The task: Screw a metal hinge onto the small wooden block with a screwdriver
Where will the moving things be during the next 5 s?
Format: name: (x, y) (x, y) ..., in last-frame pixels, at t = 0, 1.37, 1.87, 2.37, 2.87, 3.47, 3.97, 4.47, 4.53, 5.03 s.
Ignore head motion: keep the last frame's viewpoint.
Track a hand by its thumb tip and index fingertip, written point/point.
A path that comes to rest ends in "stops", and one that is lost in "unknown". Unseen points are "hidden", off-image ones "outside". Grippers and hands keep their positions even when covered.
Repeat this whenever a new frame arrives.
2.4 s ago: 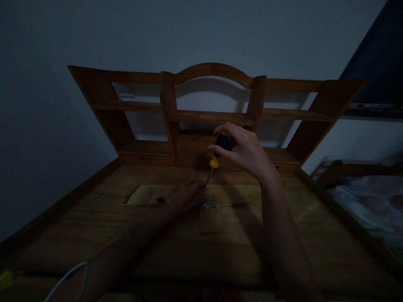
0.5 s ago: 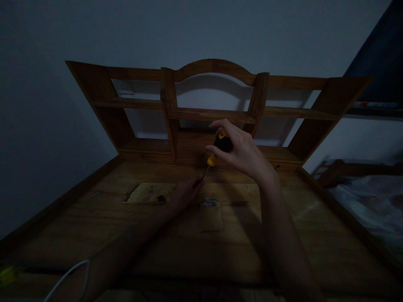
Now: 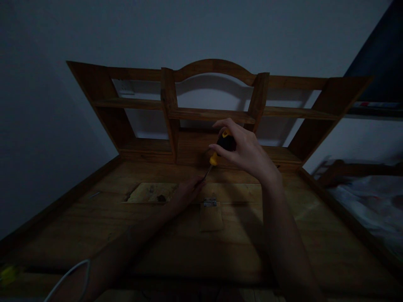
yellow and black screwdriver: (216, 156) (253, 149) (250, 150) (238, 162) (233, 162) (242, 124) (227, 176) (220, 187) stops
small wooden block with metal hinge: (211, 216) (211, 216) (211, 216) (211, 217) (211, 216) (218, 207) (207, 197) (205, 194) (206, 195) (212, 199)
left hand: (203, 184)/(205, 179) (115, 181)/(115, 182) (124, 179)/(120, 179) (217, 212)/(217, 199) (218, 205)/(215, 200) (216, 196)/(215, 194) (208, 186)/(211, 185) (206, 185)/(209, 184) (206, 185)/(209, 184) (210, 190)/(212, 189)
right hand: (216, 147)/(213, 130) (254, 133)/(262, 117) (253, 135)/(260, 120) (234, 149)/(237, 141) (228, 149)/(231, 143) (252, 121)/(269, 112) (231, 179)/(239, 178) (222, 193)/(225, 187) (221, 195)/(223, 188) (217, 200)/(219, 195)

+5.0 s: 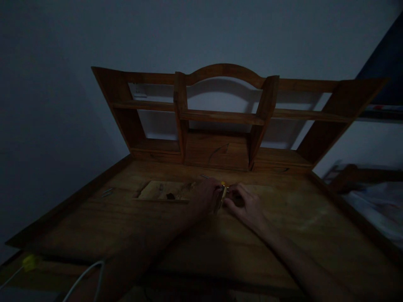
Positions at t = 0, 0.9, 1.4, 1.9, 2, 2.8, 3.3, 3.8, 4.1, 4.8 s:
right hand: (226, 199)/(229, 195) (216, 216)/(217, 192) (216, 214)/(215, 195) (217, 214)/(215, 195) (216, 213)/(214, 195) (217, 213)/(214, 195) (216, 214)/(213, 194) (217, 213)/(214, 198) (217, 212)/(215, 197) (217, 212)/(215, 195)

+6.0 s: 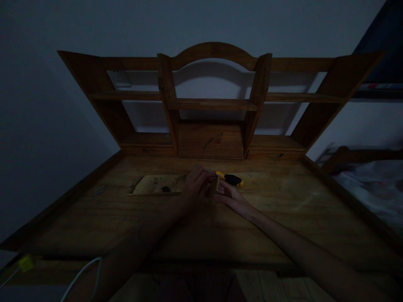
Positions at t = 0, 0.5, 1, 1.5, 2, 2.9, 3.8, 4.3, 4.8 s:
small wooden block with metal hinge: (215, 188) (216, 188) (219, 187) (220, 186) (225, 186) stops
right hand: (213, 198)/(210, 184) (214, 198)/(209, 183) (220, 193)/(212, 180) (223, 190)/(214, 177) (219, 190)/(216, 182) (220, 188)/(218, 172) (223, 190)/(220, 170) (222, 189)/(221, 168) (220, 187)/(214, 177)

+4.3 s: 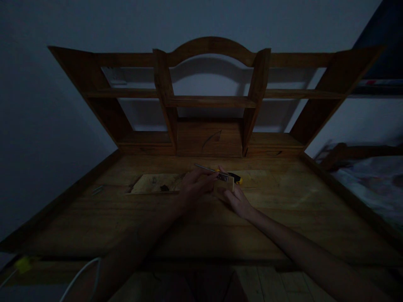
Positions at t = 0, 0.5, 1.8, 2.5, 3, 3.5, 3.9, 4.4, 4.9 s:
small wooden block with metal hinge: (224, 186) (224, 186) (223, 185) (225, 182) (229, 180) (225, 182) stops
left hand: (212, 183)/(218, 174) (214, 182)/(217, 176) (117, 177)/(119, 173) (176, 170)/(178, 165) (216, 178)/(216, 173) (214, 178)/(216, 177) (213, 177)/(213, 180) (215, 177)/(212, 181) (216, 179)/(215, 178)
right hand: (221, 187)/(220, 166) (219, 185)/(212, 175) (219, 188)/(217, 168) (222, 183)/(217, 170) (224, 180)/(223, 165) (220, 184)/(220, 166) (217, 187)/(215, 170) (219, 184)/(216, 170) (218, 184)/(215, 178)

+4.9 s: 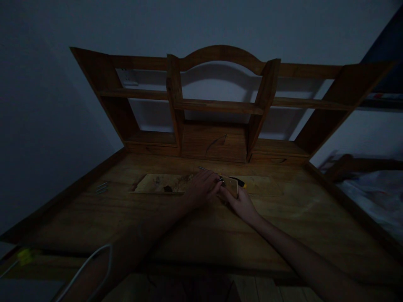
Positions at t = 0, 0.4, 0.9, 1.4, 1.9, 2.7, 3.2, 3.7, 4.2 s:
right hand: (222, 188)/(219, 182) (224, 188)/(223, 195) (224, 192)/(218, 185) (227, 190)/(221, 183) (227, 190)/(222, 185) (225, 191)/(220, 185) (226, 189)/(223, 187) stops

